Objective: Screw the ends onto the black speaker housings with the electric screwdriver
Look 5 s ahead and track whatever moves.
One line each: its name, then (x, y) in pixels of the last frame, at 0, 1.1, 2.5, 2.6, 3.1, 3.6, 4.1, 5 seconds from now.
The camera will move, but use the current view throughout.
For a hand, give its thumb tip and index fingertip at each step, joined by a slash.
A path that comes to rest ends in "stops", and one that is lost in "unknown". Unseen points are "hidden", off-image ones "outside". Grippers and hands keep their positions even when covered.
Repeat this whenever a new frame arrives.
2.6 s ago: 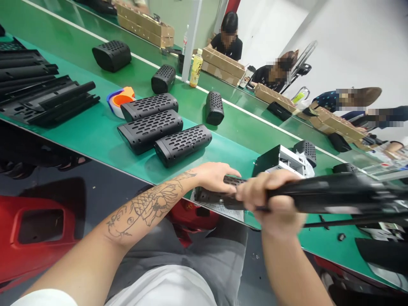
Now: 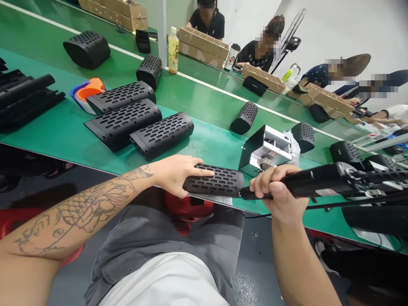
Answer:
black electric screwdriver: (303, 183) (315, 156) (269, 171) (270, 171) (315, 157) (324, 157) (237, 166) (255, 171)
left hand: (187, 194)/(212, 175) (193, 195)/(197, 160) (194, 194)/(196, 162) (194, 194)/(196, 162) (197, 195)/(198, 162) (199, 196)/(200, 162) (201, 198)/(201, 163) (205, 197)/(194, 165)
right hand: (269, 183)/(274, 183) (303, 142)/(299, 154) (231, 178)/(243, 178) (230, 178)/(243, 178) (293, 143)/(291, 147) (300, 142)/(295, 147) (211, 173)/(216, 163) (237, 172)/(235, 164)

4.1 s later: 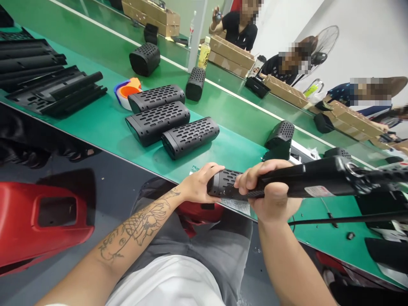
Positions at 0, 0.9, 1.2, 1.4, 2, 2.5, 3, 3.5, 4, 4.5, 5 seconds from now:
black electric screwdriver: (296, 181) (310, 188) (346, 168) (346, 173) (367, 205) (344, 199) (337, 199) (360, 172) (393, 202) (321, 182) (312, 185)
black perforated speaker housing: (231, 184) (235, 184) (236, 191) (237, 192) (235, 183) (235, 182) (235, 182) (235, 183) (233, 184) stops
left hand: (220, 203)/(226, 169) (223, 203)/(218, 170) (229, 245)/(244, 236) (230, 208)/(259, 200) (232, 196)/(245, 170) (233, 197)/(246, 170) (233, 197)/(246, 170) (244, 197)/(243, 171) (241, 178)/(230, 173) (242, 178)/(231, 174) (243, 178)/(230, 177)
right hand: (275, 185)/(262, 174) (296, 187)/(280, 177) (335, 150)/(331, 160) (333, 156)/(327, 167) (345, 197)/(331, 192) (308, 191)/(308, 193) (307, 197)/(304, 196) (346, 155)/(338, 168) (407, 202)/(354, 184) (293, 183)/(282, 180) (280, 192)/(275, 185)

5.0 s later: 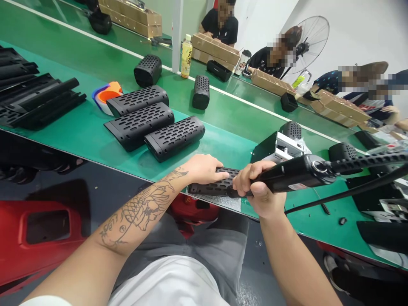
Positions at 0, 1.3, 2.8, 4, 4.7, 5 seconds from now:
black electric screwdriver: (284, 177) (335, 188) (347, 151) (355, 208) outside (344, 202)
black perforated speaker housing: (218, 183) (222, 184) (226, 185) (270, 127) stops
black perforated speaker housing: (201, 92) (201, 92) (201, 92) (234, 94) (243, 187) (240, 186)
left hand: (230, 175)/(219, 174) (228, 178)/(221, 176) (204, 202)/(224, 174) (232, 97)/(219, 97) (197, 193)/(219, 168) (197, 193)/(219, 168)
right hand: (253, 187)/(252, 180) (332, 199)/(291, 175) (329, 138)/(325, 148) (364, 207)/(353, 202) (376, 227)/(351, 210) (315, 194)/(307, 192)

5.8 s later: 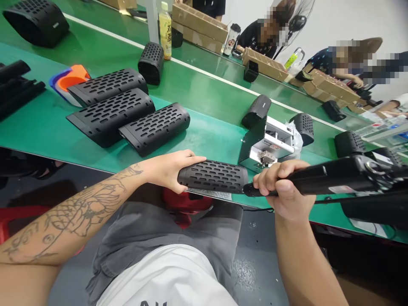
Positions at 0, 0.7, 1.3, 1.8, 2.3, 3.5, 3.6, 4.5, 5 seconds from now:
black electric screwdriver: (312, 180) (349, 168) (346, 155) (278, 165) (273, 170) (318, 147) (322, 150) (228, 170) (224, 172)
black perforated speaker housing: (213, 177) (211, 177) (210, 172) (202, 173) (200, 174) (213, 173) (212, 174) (188, 178) (192, 179)
left hand: (184, 187)/(208, 160) (186, 189)/(195, 157) (192, 190)/(191, 153) (193, 191)/(193, 154) (194, 191)/(192, 154) (194, 191)/(194, 157) (195, 191)/(194, 157) (199, 193)/(198, 158) (199, 192)/(196, 159)
right hand: (277, 182)/(280, 178) (314, 154)/(310, 158) (338, 143)/(317, 148) (269, 170)/(252, 161) (248, 179)/(245, 169) (306, 133)/(301, 145) (316, 136)/(306, 147) (192, 186)/(204, 171) (185, 193)/(200, 175)

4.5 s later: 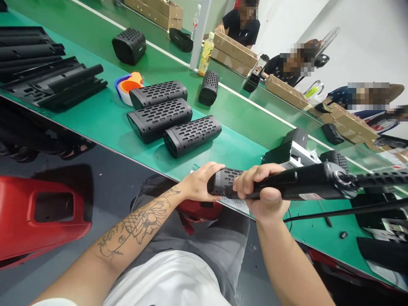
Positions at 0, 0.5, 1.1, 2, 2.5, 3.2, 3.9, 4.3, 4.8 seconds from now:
black electric screwdriver: (293, 184) (286, 185) (343, 175) (346, 199) (337, 200) (350, 178) (328, 189) (317, 189) (336, 185)
left hand: (221, 200)/(226, 167) (220, 199)/(224, 168) (235, 215)/(265, 219) (232, 196)/(242, 168) (233, 196)/(242, 168) (245, 181)/(238, 164) (244, 179)/(231, 172) stops
right hand: (265, 191)/(256, 181) (256, 195)/(251, 183) (338, 158)/(327, 168) (324, 192)/(311, 189) (308, 195)/(302, 194) (332, 161)/(329, 173) (300, 183)/(290, 180) (281, 185)/(280, 187) (315, 178)/(302, 176)

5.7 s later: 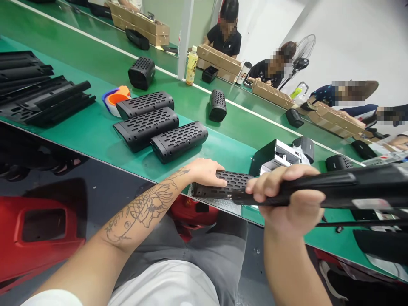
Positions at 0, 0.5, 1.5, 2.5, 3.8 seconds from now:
black electric screwdriver: (328, 189) (270, 177) (265, 177) (258, 170) (244, 164)
black perforated speaker housing: (223, 186) (216, 185) (215, 183) (215, 184) (212, 184)
left hand: (226, 184)/(224, 175) (224, 183)/(225, 181) (206, 194)/(212, 181) (206, 196)/(213, 182) (208, 201)/(213, 183)
right hand: (317, 193)/(288, 179) (251, 181)/(243, 170) (244, 181)/(240, 172) (244, 170)/(239, 164) (213, 178)/(222, 173)

